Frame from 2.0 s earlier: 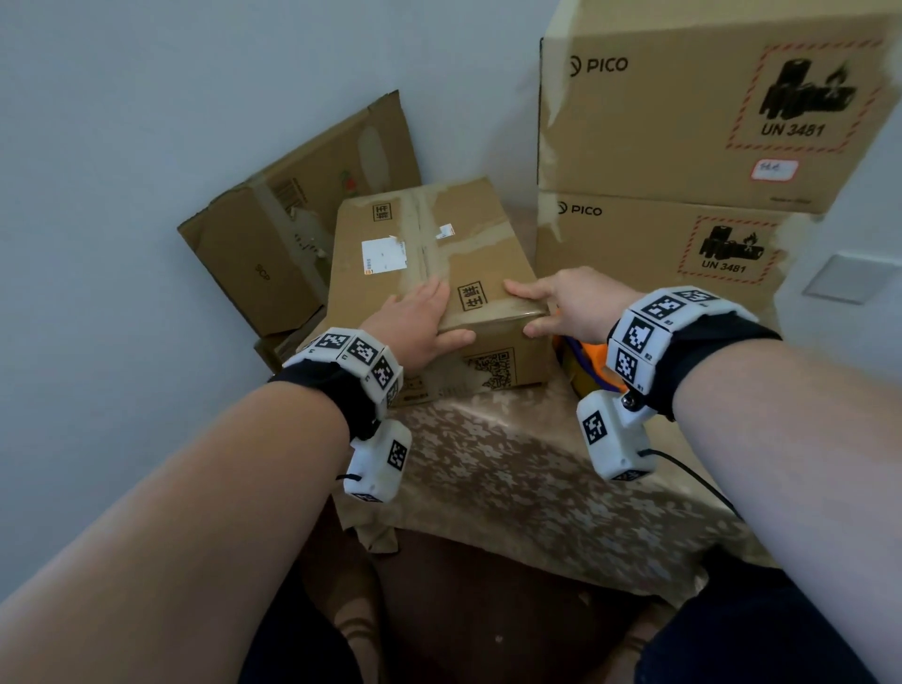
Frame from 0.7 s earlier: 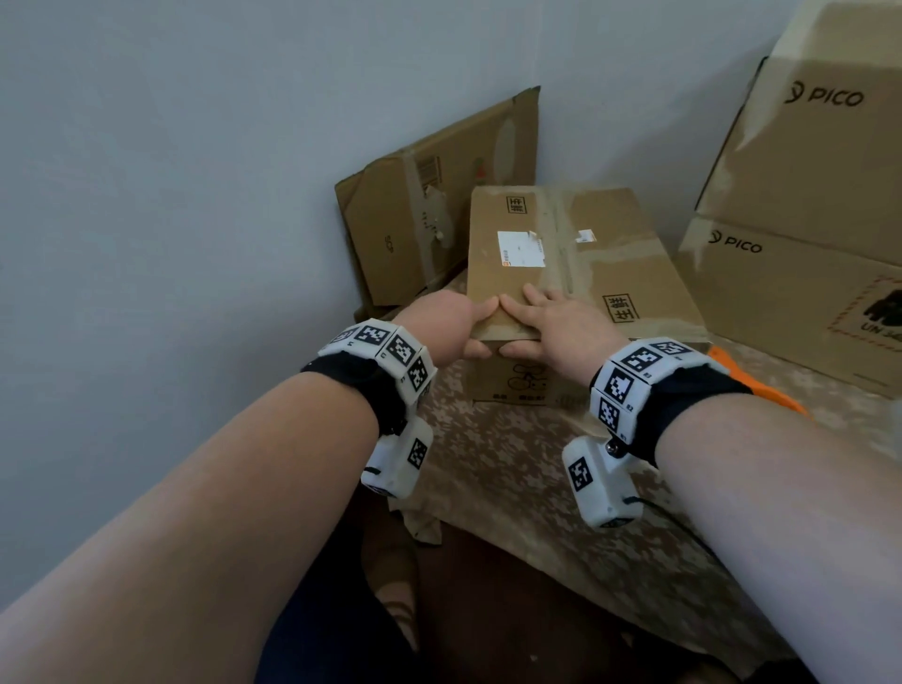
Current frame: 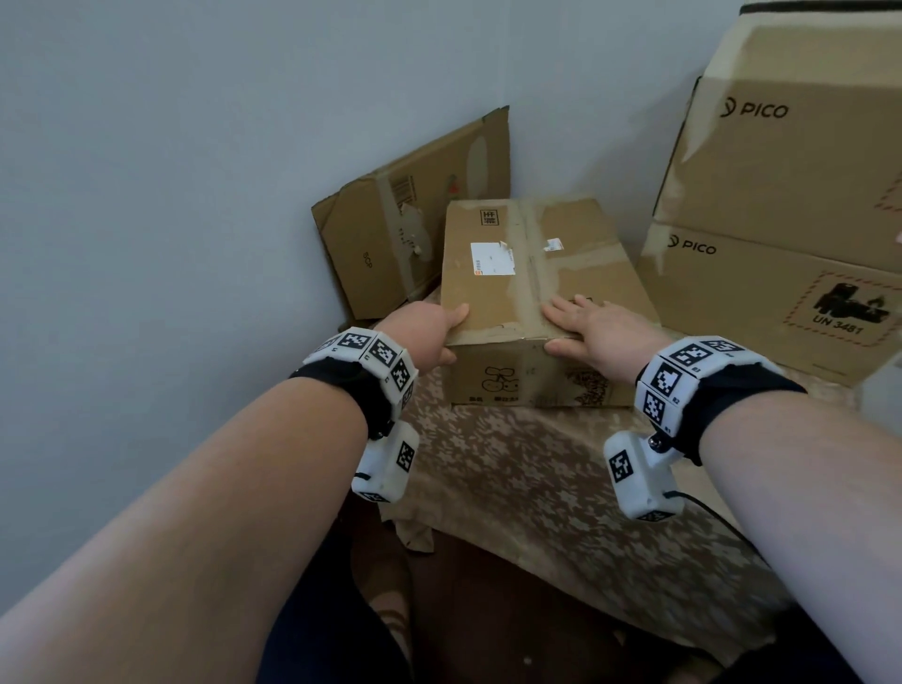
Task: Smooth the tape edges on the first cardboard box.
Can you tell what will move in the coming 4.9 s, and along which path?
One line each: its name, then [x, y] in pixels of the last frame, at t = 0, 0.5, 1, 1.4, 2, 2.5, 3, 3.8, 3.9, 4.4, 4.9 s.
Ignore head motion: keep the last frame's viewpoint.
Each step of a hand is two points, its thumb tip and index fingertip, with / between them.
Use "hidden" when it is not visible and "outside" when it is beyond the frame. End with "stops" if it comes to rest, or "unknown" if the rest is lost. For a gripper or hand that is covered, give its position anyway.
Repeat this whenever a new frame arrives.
brown taped cardboard box with white label: [536, 299] [542, 297] [539, 290] [540, 286] [541, 288] [541, 250] [534, 226] [528, 216] [530, 216] [526, 216] [534, 197]
left hand: [453, 354]/[464, 297] [519, 363]/[527, 305] [583, 320]/[545, 291] [578, 304]/[539, 277] [526, 354]/[551, 298] [503, 273]/[519, 239] [556, 265]/[544, 232] [561, 246]/[534, 223] [564, 245]/[538, 223] [577, 254]/[559, 228] [614, 281]/[597, 237]
right hand: [546, 342]/[542, 299] [584, 337]/[584, 298] [582, 338]/[586, 298] [584, 339]/[586, 296] [581, 338]/[586, 296] [576, 295]/[577, 258] [548, 265]/[576, 229] [540, 260]/[558, 220] [544, 261]/[559, 223] [566, 287]/[571, 239] [679, 311]/[683, 269]

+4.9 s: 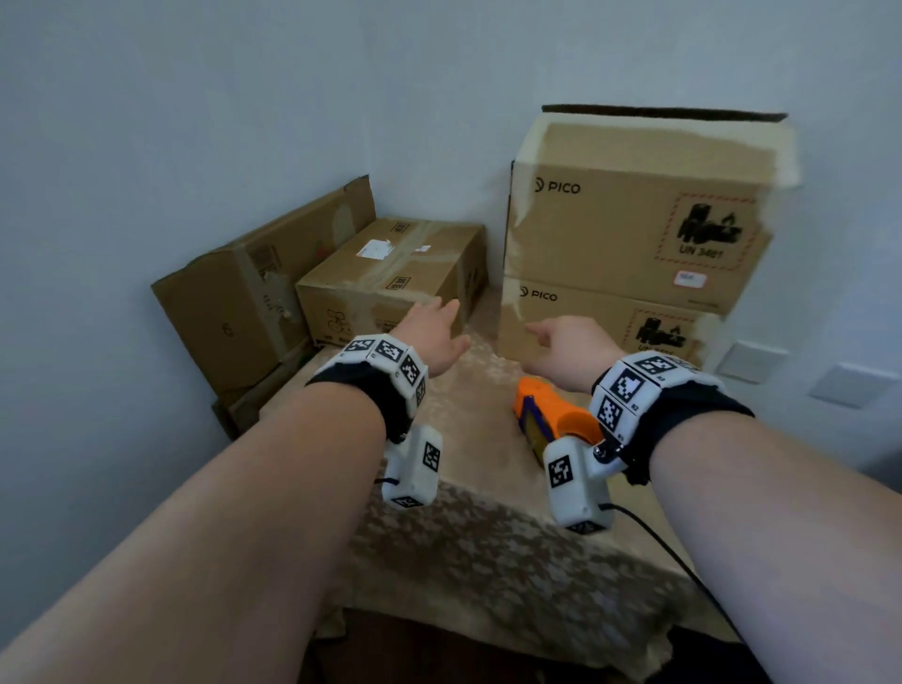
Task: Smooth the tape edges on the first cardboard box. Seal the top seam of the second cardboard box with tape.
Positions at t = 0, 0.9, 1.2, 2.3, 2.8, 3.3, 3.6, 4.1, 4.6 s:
PICO cardboard box with small red-edged sticker: [641, 219] [641, 219] [641, 219] [604, 215] [581, 196] [429, 252] [363, 307] [400, 393] [439, 404]
left hand: [467, 336]/[451, 296] [552, 305]/[536, 267] [537, 283]/[520, 255] [533, 190]/[492, 180] [493, 134]/[455, 139] [270, 127]/[251, 168] [166, 187]/[150, 212] [248, 302]/[218, 329] [337, 371]/[287, 375]
right hand: [523, 358]/[525, 319] [677, 360]/[667, 345] [674, 312]/[669, 296] [692, 256]/[724, 238] [666, 226]/[709, 223] [533, 256]/[572, 265] [471, 286]/[533, 302] [526, 341]/[566, 355] [557, 383]/[592, 390]

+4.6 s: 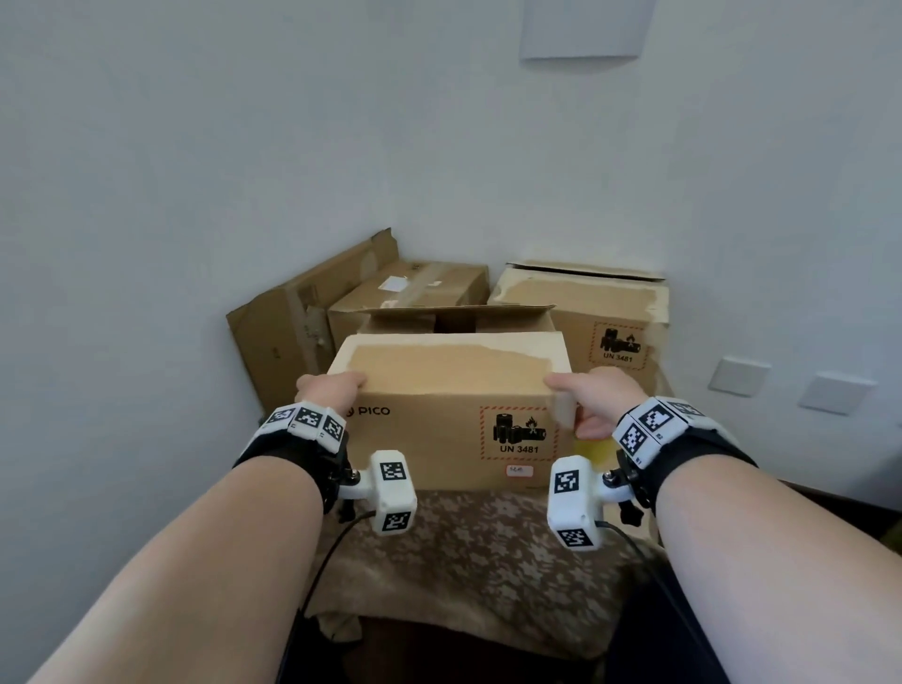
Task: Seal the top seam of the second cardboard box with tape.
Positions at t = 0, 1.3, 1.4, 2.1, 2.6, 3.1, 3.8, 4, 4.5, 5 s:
PICO cardboard box with small red-edged sticker: [451, 402] [456, 409] [456, 409] [543, 431] [533, 435] [524, 438] [535, 443] stops
orange and blue tape dispenser: [595, 451] [586, 425] [588, 422] [693, 286] [622, 287] [538, 331] [552, 334] [552, 333] [546, 326] [522, 336]
left hand: [369, 374]/[328, 382] [465, 442]/[467, 354] [461, 441]/[467, 355] [527, 460]/[557, 374] [495, 389]/[490, 326] [480, 375]/[482, 356] [489, 317]/[496, 336] [495, 319]/[496, 329] [476, 323]/[478, 324] [415, 335]/[419, 341]
right hand: [542, 375]/[575, 385] [577, 451]/[583, 415] [579, 434]/[579, 411] [716, 285]/[707, 302] [650, 274]/[662, 293] [542, 285]/[555, 319] [570, 302]/[576, 324] [570, 303]/[574, 325] [563, 295]/[571, 325] [513, 300]/[530, 324]

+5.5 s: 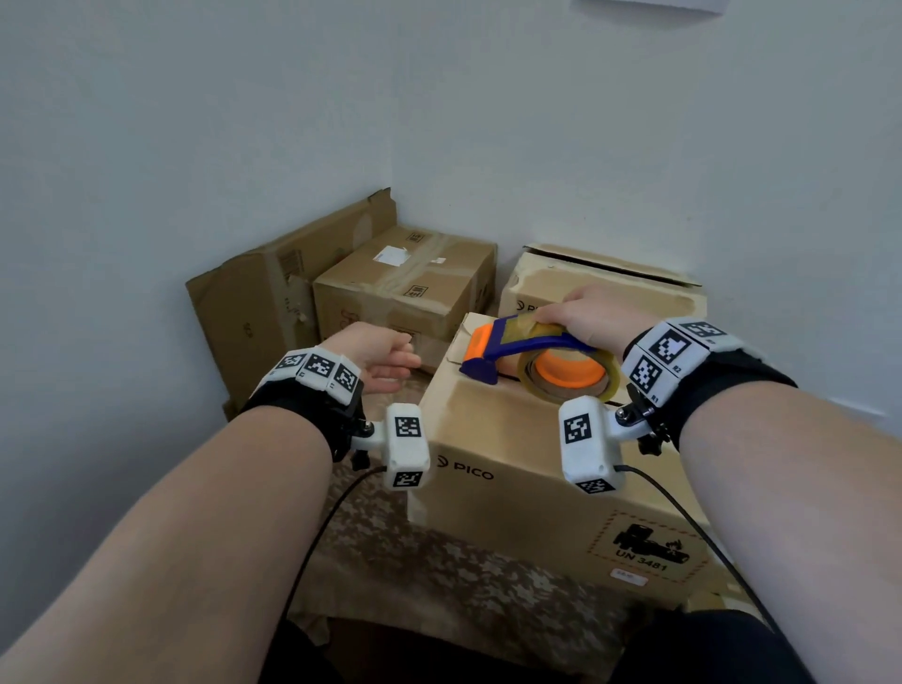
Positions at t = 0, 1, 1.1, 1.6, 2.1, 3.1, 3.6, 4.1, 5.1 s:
PICO cardboard box with small red-edged sticker: [550, 463] [550, 463] [550, 463] [550, 463] [553, 460] [548, 460] [549, 460] [550, 471] [548, 485]
orange and blue tape dispenser: [541, 357] [533, 356] [533, 355] [524, 359] [507, 352] [500, 358] [535, 363] [538, 396] [561, 428]
left hand: [409, 339]/[416, 354] [436, 330]/[436, 381] [436, 318]/[436, 369] [430, 307]/[448, 360] [410, 319]/[454, 369] [423, 334]/[455, 387] [461, 317]/[447, 380] [475, 340]/[434, 384] [580, 317]/[539, 349]
right hand: [532, 313]/[556, 335] [540, 314]/[548, 332] [533, 316]/[549, 328] [532, 312]/[540, 323] [529, 326]/[535, 316] [494, 324]/[513, 343] [519, 330]/[566, 342] [530, 376]/[560, 373] [545, 400]/[571, 416]

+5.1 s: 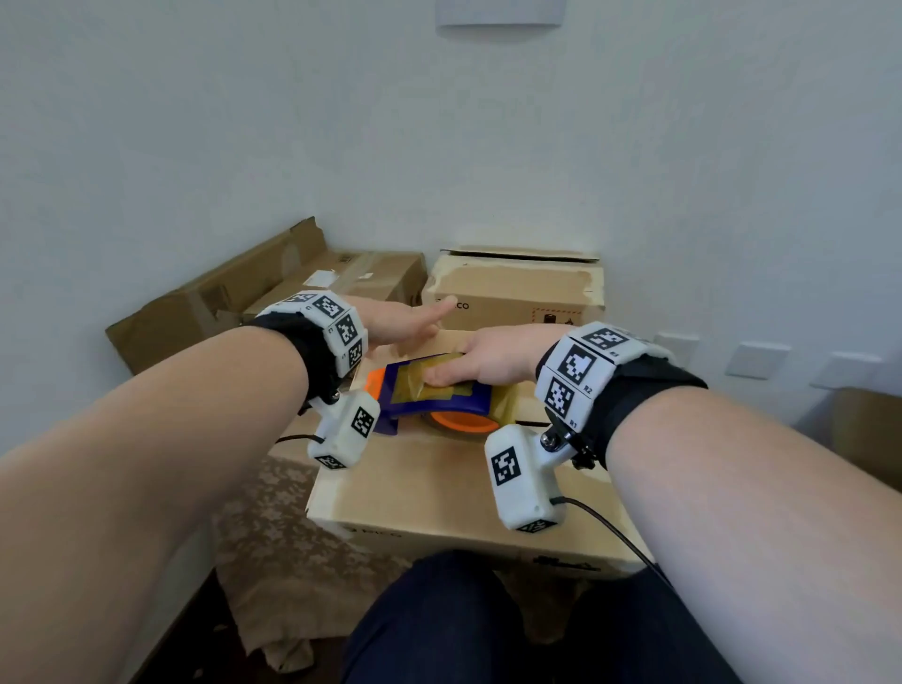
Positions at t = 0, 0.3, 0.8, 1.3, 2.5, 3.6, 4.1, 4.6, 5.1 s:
PICO cardboard box with small red-edged sticker: [472, 458] [466, 463] [465, 457] [482, 452] [487, 454] [495, 449] [459, 449] [428, 450] [432, 447]
orange and blue tape dispenser: [441, 395] [432, 400] [436, 402] [473, 398] [500, 408] [566, 410] [529, 412] [485, 416] [518, 412]
left hand: [455, 298]/[439, 335] [463, 309]/[431, 338] [457, 294]/[442, 337] [471, 299]/[448, 347] [521, 311]/[484, 333] [552, 316]/[497, 332] [527, 309]/[493, 316] [478, 314]/[460, 317] [494, 300]/[477, 335]
right hand: [423, 373]/[448, 383] [418, 380]/[441, 383] [409, 387]/[436, 393] [452, 384]/[483, 396] [466, 399]/[506, 392] [524, 401]/[579, 397] [482, 401]/[520, 395] [438, 405]/[467, 396] [486, 401]/[500, 403]

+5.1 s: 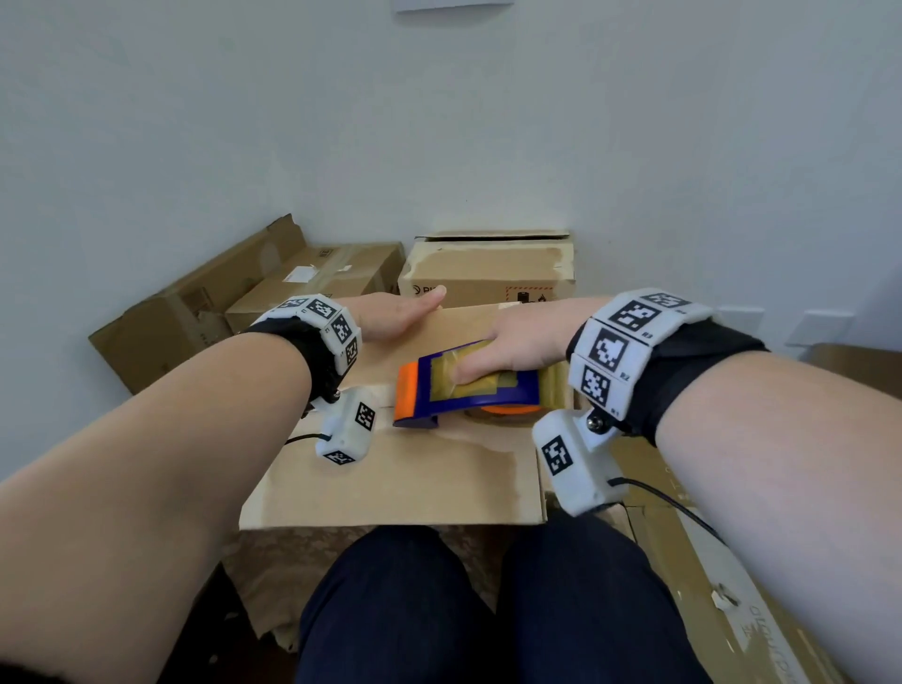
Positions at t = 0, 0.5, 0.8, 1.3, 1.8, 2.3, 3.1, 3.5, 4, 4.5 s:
PICO cardboard box with small red-edged sticker: [406, 424] [405, 423] [415, 426] [420, 425] [424, 421] [435, 423] [429, 414] [429, 409] [429, 408] [437, 418]
orange and blue tape dispenser: [476, 384] [509, 386] [511, 386] [527, 390] [590, 396] [596, 401] [609, 406] [655, 407] [636, 410] [604, 399]
left hand: [450, 279]/[446, 317] [471, 294]/[454, 303] [516, 297]/[483, 324] [519, 293]/[495, 328] [528, 293]/[487, 312] [557, 342]/[510, 312] [539, 334]/[526, 323] [536, 335]/[522, 327] [537, 337]/[513, 328] [535, 375]/[522, 308]
right hand: [444, 375]/[462, 377] [463, 374]/[524, 370] [468, 371]/[525, 367] [495, 378]/[531, 376] [552, 380]/[597, 385] [556, 383]/[607, 391] [593, 386]/[617, 402] [633, 389]/[659, 403] [604, 392]/[648, 406] [565, 369]/[603, 373]

